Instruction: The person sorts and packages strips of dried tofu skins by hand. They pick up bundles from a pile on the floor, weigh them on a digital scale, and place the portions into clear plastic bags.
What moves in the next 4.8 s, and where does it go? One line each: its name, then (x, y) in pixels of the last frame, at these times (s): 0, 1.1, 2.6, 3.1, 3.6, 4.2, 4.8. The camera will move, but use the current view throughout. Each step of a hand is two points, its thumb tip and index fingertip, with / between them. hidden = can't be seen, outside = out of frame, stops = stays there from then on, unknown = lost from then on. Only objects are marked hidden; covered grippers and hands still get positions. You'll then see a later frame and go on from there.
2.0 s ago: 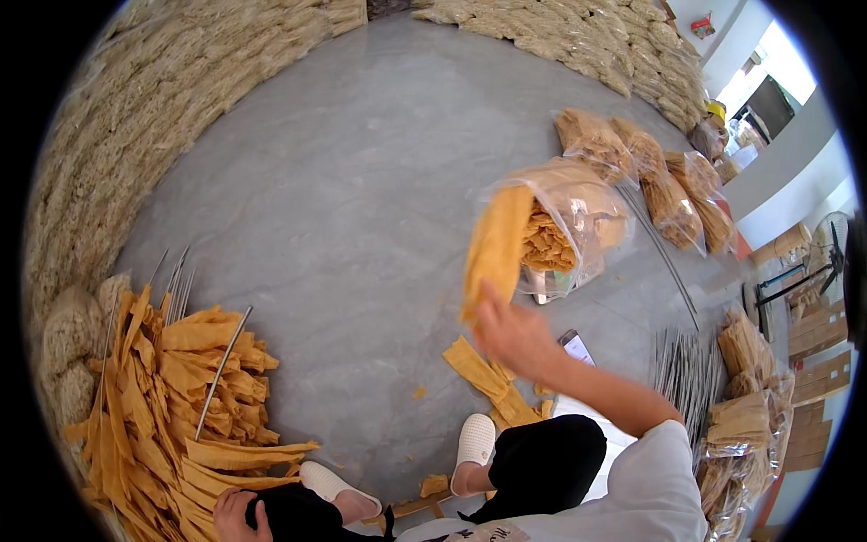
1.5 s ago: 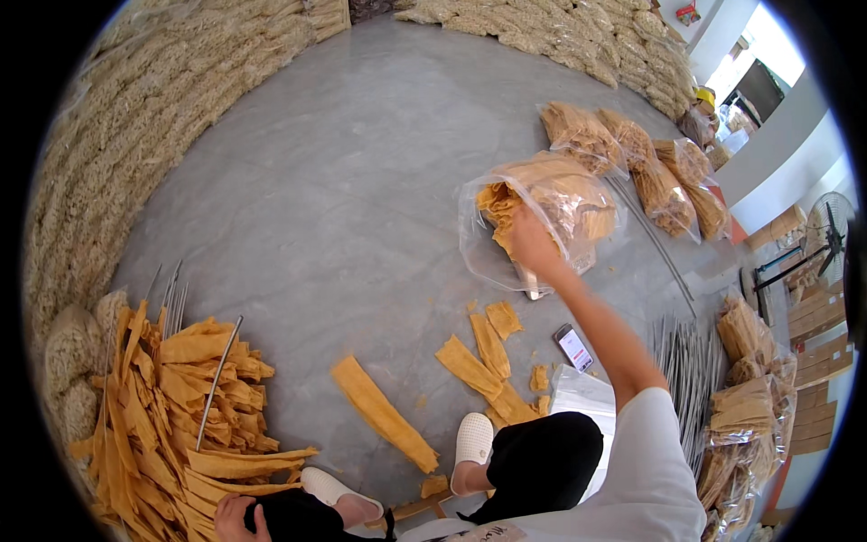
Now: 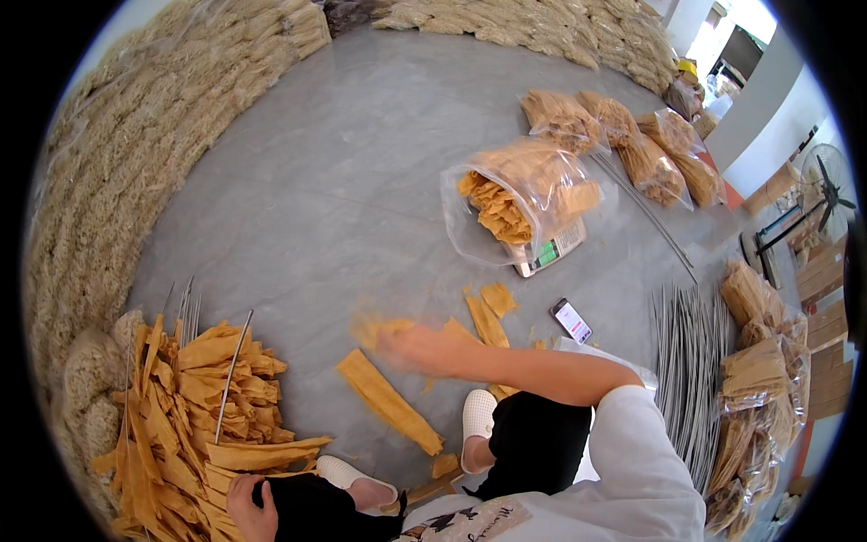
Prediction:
long dried tofu skin strip: (378, 327) (348, 411) stops
left hand: (264, 484)/(257, 476) (264, 486)/(260, 485) (257, 499)/(254, 498) (260, 497)/(257, 494) (266, 479)/(260, 476) (268, 478)/(262, 474) (258, 496)/(252, 492)
right hand: (398, 354)/(397, 348) (420, 378)/(422, 370) (491, 274)/(480, 249) (492, 236)/(487, 207) (490, 182)/(483, 169) (490, 203)/(489, 199) (542, 194)/(535, 178)

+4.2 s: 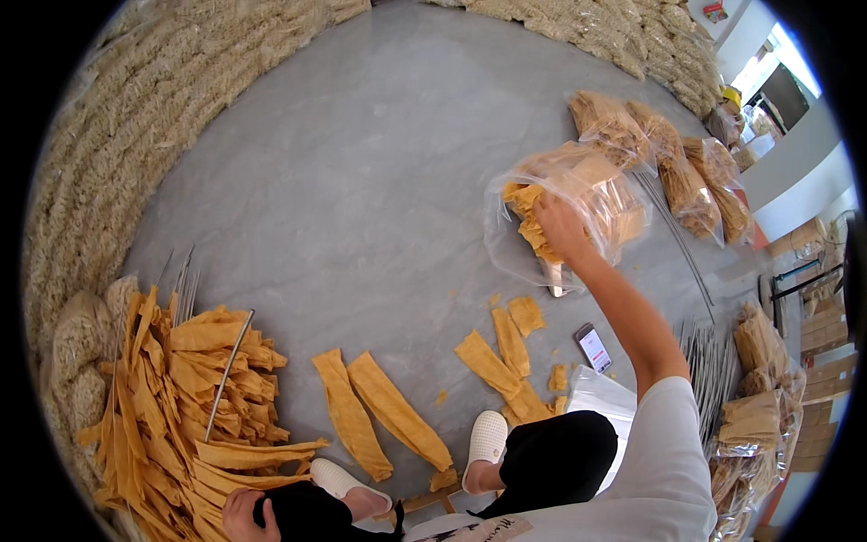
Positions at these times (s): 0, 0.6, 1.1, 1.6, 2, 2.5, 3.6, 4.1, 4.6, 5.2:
left hand: (265, 501)/(259, 494) (253, 515)/(247, 509) (254, 508)/(248, 502) (258, 506)/(250, 499) (255, 511)/(249, 504) (257, 506)/(250, 500) stops
right hand: (541, 217)/(540, 211) (595, 216)/(591, 197) (587, 203)/(588, 183) (556, 219)/(555, 213) (601, 215)/(603, 203) (581, 223)/(582, 197) (582, 228)/(580, 219) (573, 223)/(576, 217) (583, 233)/(586, 222) (586, 218)/(591, 207)

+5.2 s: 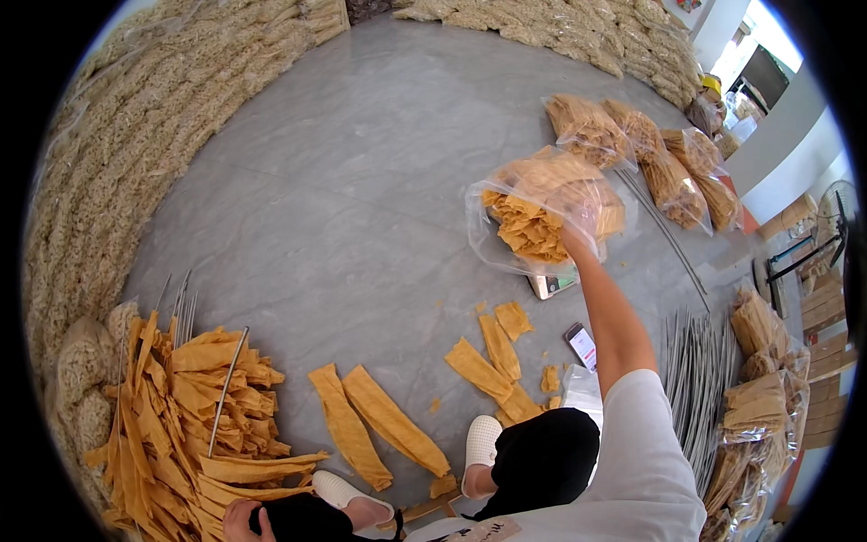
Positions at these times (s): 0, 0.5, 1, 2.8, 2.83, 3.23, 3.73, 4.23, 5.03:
wide dried tofu skin strip: hidden hidden (494, 313) (262, 489) (260, 489) (266, 476) (357, 526) outside outside
left hand: (262, 510)/(255, 503) (263, 509)/(255, 502) (257, 512)/(251, 505) (180, 463)/(188, 436) (181, 463)/(189, 436) (198, 453)/(196, 431) (347, 532)/(293, 477) outside/(324, 515) outside
right hand: (567, 220)/(572, 209) (557, 228)/(559, 218) (539, 367)/(538, 351) (479, 511)/(468, 496) (503, 497)/(492, 486) (601, 396)/(594, 392) (533, 451)/(519, 433) (520, 463)/(506, 450) outside/(342, 532)

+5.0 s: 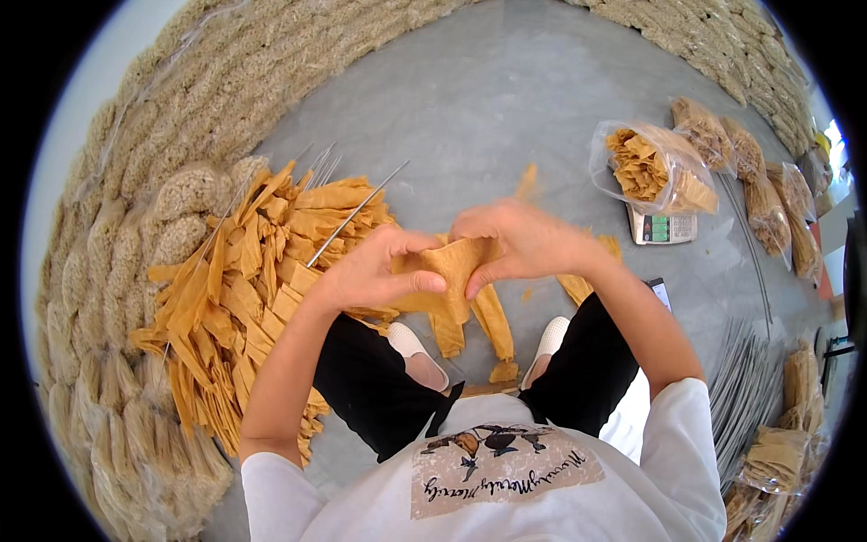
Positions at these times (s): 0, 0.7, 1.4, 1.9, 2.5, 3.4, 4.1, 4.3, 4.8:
wide dried tofu skin strip: (455, 267) (479, 274) (458, 261) (544, 239) (544, 205) (619, 198) (640, 198) (654, 187) (648, 180)
torn dried tofu skin piece: hidden hidden hidden (409, 280) (423, 277) (471, 266) stops
left hand: (443, 292)/(439, 272) (443, 269)/(423, 273) (446, 251)/(438, 260) (422, 233)/(422, 244) (392, 215)/(389, 204) (365, 262)/(351, 216) (311, 307)/(308, 302) (313, 306)/(310, 303) (321, 302)/(316, 297)
right hand: (469, 298)/(465, 251) (451, 278)/(461, 264) (460, 277)/(471, 253) (482, 233)/(494, 226) (555, 150)/(548, 146) (618, 188)/(608, 189) (650, 181)/(645, 180) (662, 169)/(657, 166) (663, 167)/(660, 163)

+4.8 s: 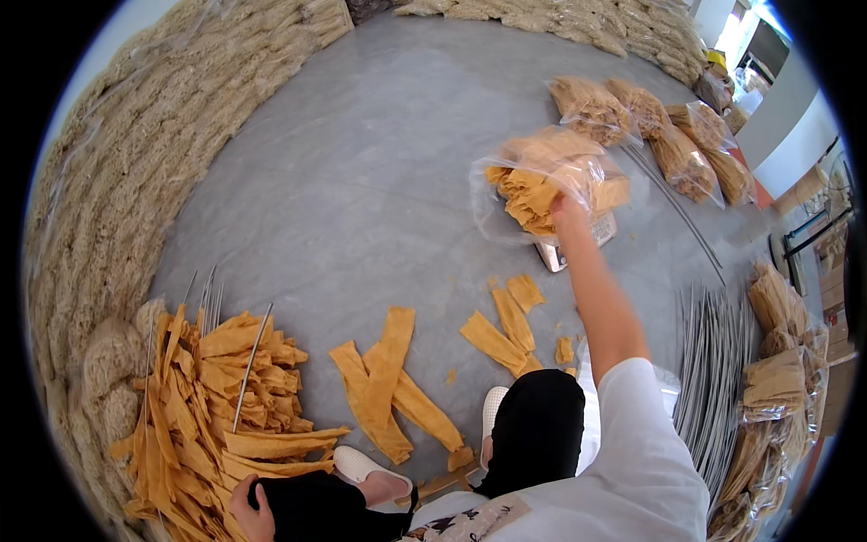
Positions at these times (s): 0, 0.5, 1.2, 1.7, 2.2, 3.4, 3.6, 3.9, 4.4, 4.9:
clear plastic bag of tofu skins: (551, 183) (551, 183) (551, 183) (545, 186) (427, 307) (396, 472) (394, 447) (392, 432) (385, 462) (374, 456)
left hand: (259, 485)/(253, 476) (260, 486)/(253, 476) (261, 485)/(255, 477) (262, 484)/(255, 477) (313, 391)/(329, 381) (228, 486)/(230, 480) (255, 432)/(256, 422) (239, 439)/(227, 422) outside outside
right hand: (559, 182)/(554, 178) (514, 226)/(519, 207) (549, 279)/(554, 270) (564, 186)/(564, 181) (527, 154)/(507, 172) (559, 474)/(552, 484) (509, 465)/(508, 472) outside/(450, 539) outside outside

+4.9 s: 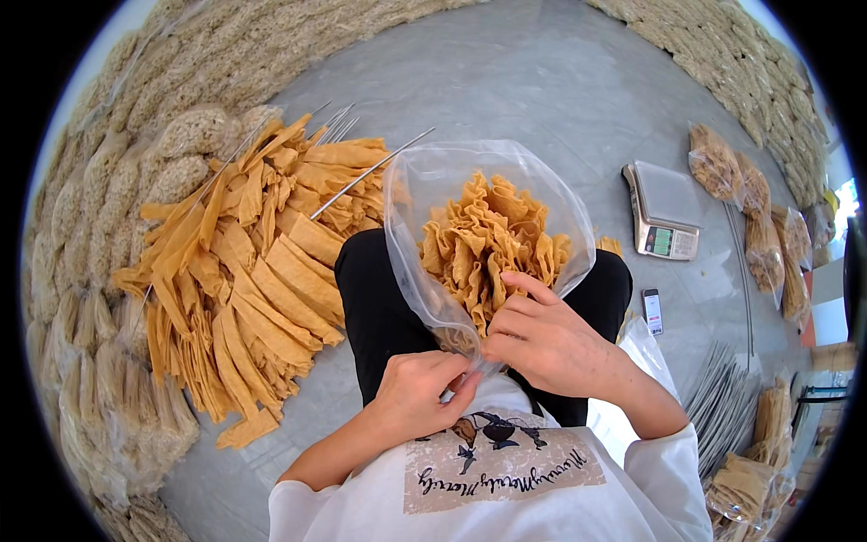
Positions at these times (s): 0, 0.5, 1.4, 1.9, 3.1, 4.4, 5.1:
clear plastic bag of tofu skins: (489, 251) (484, 241) (471, 253) (471, 240) (488, 259) (500, 293) (505, 276)
left hand: (475, 377)/(465, 377) (460, 384)/(452, 390) (447, 403)/(425, 405) (490, 343)/(473, 348) (493, 361)/(478, 372) (471, 400)/(445, 402) (468, 395)/(460, 399)
right hand: (504, 353)/(501, 351) (480, 372)/(475, 364) (486, 302)/(478, 295) (498, 291)/(488, 282) (508, 112)/(515, 106) (582, 144)/(578, 127) (484, 378)/(476, 376)

